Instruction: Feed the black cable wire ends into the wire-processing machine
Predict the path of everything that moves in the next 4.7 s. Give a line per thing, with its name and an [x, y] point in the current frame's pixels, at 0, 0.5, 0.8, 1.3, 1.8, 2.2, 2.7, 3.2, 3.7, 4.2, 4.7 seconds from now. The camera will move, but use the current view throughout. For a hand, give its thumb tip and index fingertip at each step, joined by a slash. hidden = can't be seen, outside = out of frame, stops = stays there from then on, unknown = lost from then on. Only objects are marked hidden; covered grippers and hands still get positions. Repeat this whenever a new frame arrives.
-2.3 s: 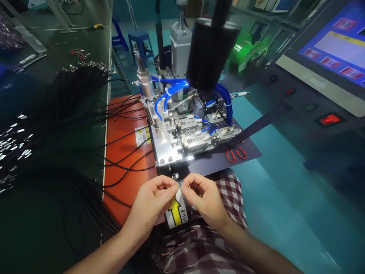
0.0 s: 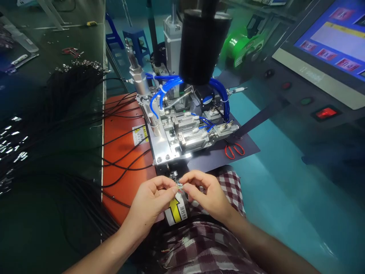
black cable with stripped wire ends: [179, 186] [177, 187] [171, 176] stops
left hand: [182, 183]/[176, 192] [180, 186]/[177, 191] [168, 181]/[174, 181] [165, 184]/[176, 177] [164, 183]/[176, 176] [166, 184]/[175, 176] [167, 182]/[174, 178] [166, 182]/[174, 177] [165, 182]/[174, 178] [167, 183]/[174, 178] [163, 185]/[172, 177]
right hand: [182, 185]/[180, 185] [179, 187]/[184, 192] [179, 174]/[182, 179] [178, 171]/[182, 176] [178, 171]/[182, 175] [179, 171]/[181, 175] [180, 170]/[180, 174] [181, 170]/[182, 174] [179, 169]/[180, 175] [178, 177]/[181, 184] [178, 171]/[183, 178]

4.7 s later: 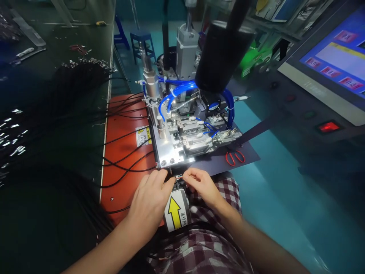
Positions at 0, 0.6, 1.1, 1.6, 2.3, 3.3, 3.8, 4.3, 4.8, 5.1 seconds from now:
black cable with stripped wire ends: [177, 177] [177, 177] [177, 176] [175, 181] [126, 183] stops
black cable with stripped wire ends: hidden hidden hidden hidden hidden [121, 270] [155, 202] [183, 194] [180, 191] [180, 189]
left hand: [165, 188]/[174, 180] [164, 192]/[175, 185] [165, 190]/[175, 181] [165, 193]/[175, 185] [143, 207]/[152, 187] [106, 260]/outside [141, 208]/[146, 208] [181, 196]/[184, 202] [184, 193]/[184, 192] [180, 186]/[178, 193]
right hand: [181, 175]/[185, 182] [179, 172]/[182, 179] [179, 169]/[183, 180] [177, 172]/[182, 180] [179, 171]/[182, 181] [201, 172]/[199, 178] [183, 195]/[181, 200] [196, 185]/[194, 197] [183, 191]/[185, 198] [181, 195]/[185, 203]

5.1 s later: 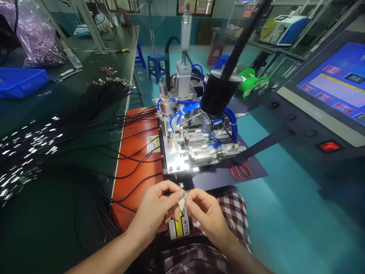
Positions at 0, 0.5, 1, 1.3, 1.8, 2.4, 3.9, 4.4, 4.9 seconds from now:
black cable with stripped wire ends: [185, 194] [186, 195] [187, 196] [187, 196] [188, 204] [183, 199] stops
left hand: [185, 190]/[183, 197] [188, 194]/[185, 197] [189, 194]/[186, 198] [189, 194]/[185, 198] [192, 204]/[187, 207] [186, 194]/[181, 200] stops
right hand: [185, 200]/[189, 208] [190, 193]/[192, 201] [189, 193]/[191, 198] [188, 195]/[191, 198] [188, 194]/[192, 202] [182, 199]/[185, 208] [186, 196]/[187, 198] stops

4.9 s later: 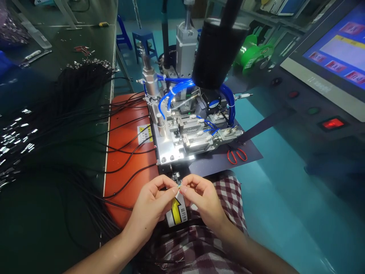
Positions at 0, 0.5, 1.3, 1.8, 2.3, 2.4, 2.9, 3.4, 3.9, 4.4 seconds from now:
black cable with stripped wire ends: [179, 187] [179, 186] [177, 182] [177, 175] stops
left hand: [180, 186]/[176, 193] [179, 184]/[175, 193] [173, 183]/[175, 184] [166, 183]/[177, 177] [167, 183]/[177, 175] [167, 183]/[177, 175] [168, 184]/[178, 175] [167, 186]/[175, 176] [166, 183]/[175, 179] [168, 183]/[175, 180]
right hand: [179, 188]/[182, 190] [180, 185]/[180, 187] [184, 176]/[189, 183] [180, 171]/[183, 176] [180, 170]/[184, 176] [180, 170]/[184, 176] [180, 171]/[184, 176] [180, 172]/[183, 177] [180, 178]/[182, 183] [185, 175]/[184, 182]

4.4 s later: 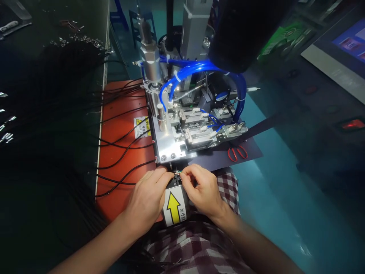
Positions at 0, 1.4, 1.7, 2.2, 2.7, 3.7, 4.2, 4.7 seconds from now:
black cable with stripped wire ends: [176, 174] [176, 174] [175, 174] [175, 173] [174, 173] [176, 172] [175, 172] [166, 173]
left hand: [166, 183]/[175, 179] [166, 181]/[174, 178] [165, 180]/[174, 178] [163, 183]/[175, 176] [163, 183]/[174, 174] [165, 183]/[176, 173] [163, 184]/[175, 173] [157, 184]/[165, 178]
right hand: [185, 174]/[184, 181] [181, 166]/[184, 176] [179, 168]/[182, 175] [179, 167]/[181, 175] [183, 164]/[182, 175] [181, 171]/[182, 174] stops

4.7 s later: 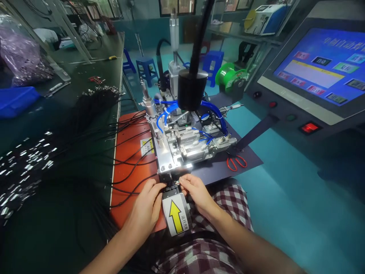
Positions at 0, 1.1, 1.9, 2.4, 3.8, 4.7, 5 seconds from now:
black cable with stripped wire ends: [170, 185] [136, 182] stops
black cable with stripped wire ends: hidden hidden [152, 203] [169, 208] [174, 194] stops
left hand: [160, 192]/[167, 188] [137, 204]/[150, 193] [133, 208]/[137, 203] [164, 211]/[168, 216] [175, 192]/[177, 192] [174, 193]/[172, 196] [174, 193]/[172, 196]
right hand: [179, 177]/[182, 185] [194, 179]/[195, 186] [188, 195]/[181, 194] [187, 203]/[187, 210] [177, 195]/[177, 201] [175, 192]/[177, 197] [175, 192]/[177, 196]

